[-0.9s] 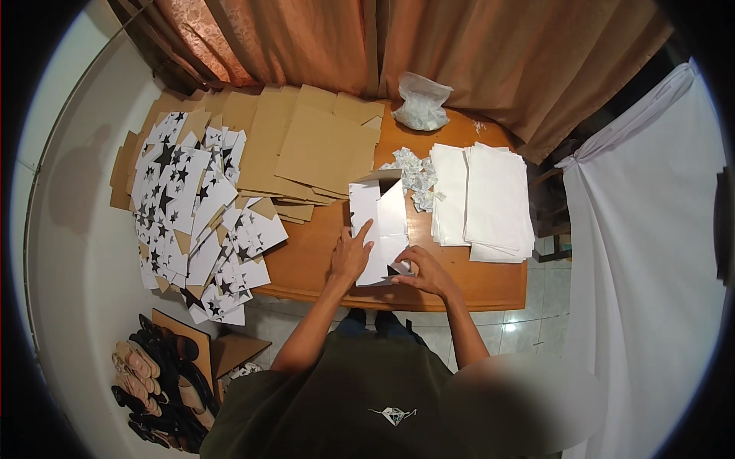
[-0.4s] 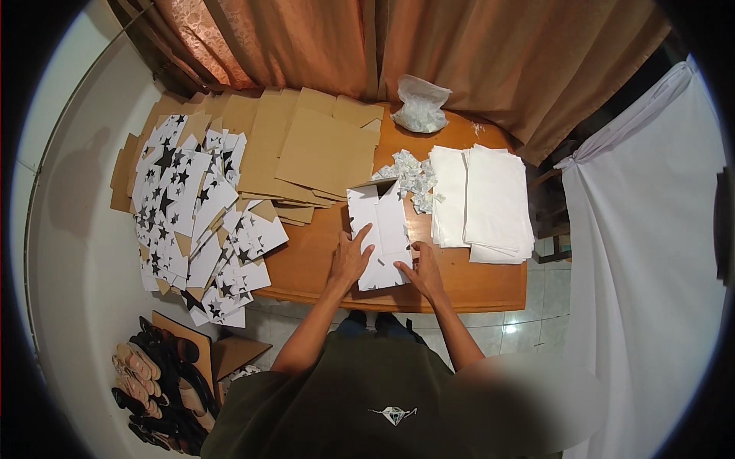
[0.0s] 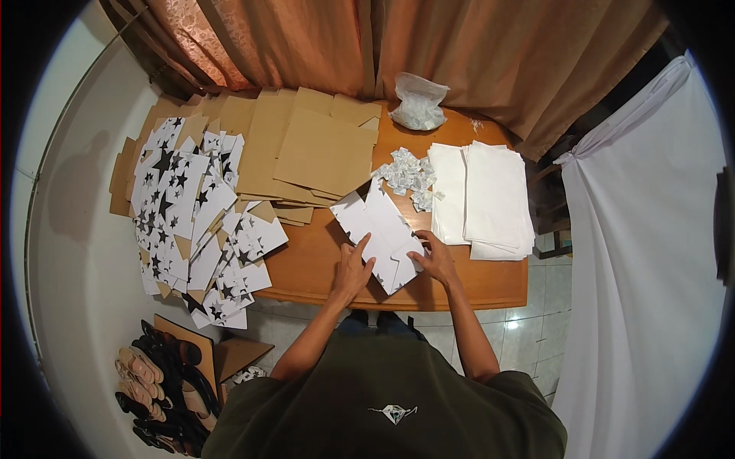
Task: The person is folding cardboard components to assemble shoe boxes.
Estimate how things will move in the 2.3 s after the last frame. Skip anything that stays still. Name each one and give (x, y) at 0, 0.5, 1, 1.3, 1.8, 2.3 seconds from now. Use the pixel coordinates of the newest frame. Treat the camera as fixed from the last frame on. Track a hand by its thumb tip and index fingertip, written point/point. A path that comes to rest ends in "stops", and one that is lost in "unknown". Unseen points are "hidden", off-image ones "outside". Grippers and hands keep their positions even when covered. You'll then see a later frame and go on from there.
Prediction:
white cardboard shoe box with black stars: (379, 236) (379, 241) (392, 247) (391, 253) (392, 260) (393, 260)
left hand: (371, 259)/(368, 234) (358, 227)/(334, 198) (357, 243)/(337, 221) (360, 258)/(344, 233) (399, 266)/(400, 233) (394, 263)/(412, 226)
right hand: (409, 253)/(418, 234) (401, 273)/(415, 241) (428, 257)/(433, 233) (422, 255)/(428, 234) (420, 264)/(429, 243) (442, 260)/(446, 246)

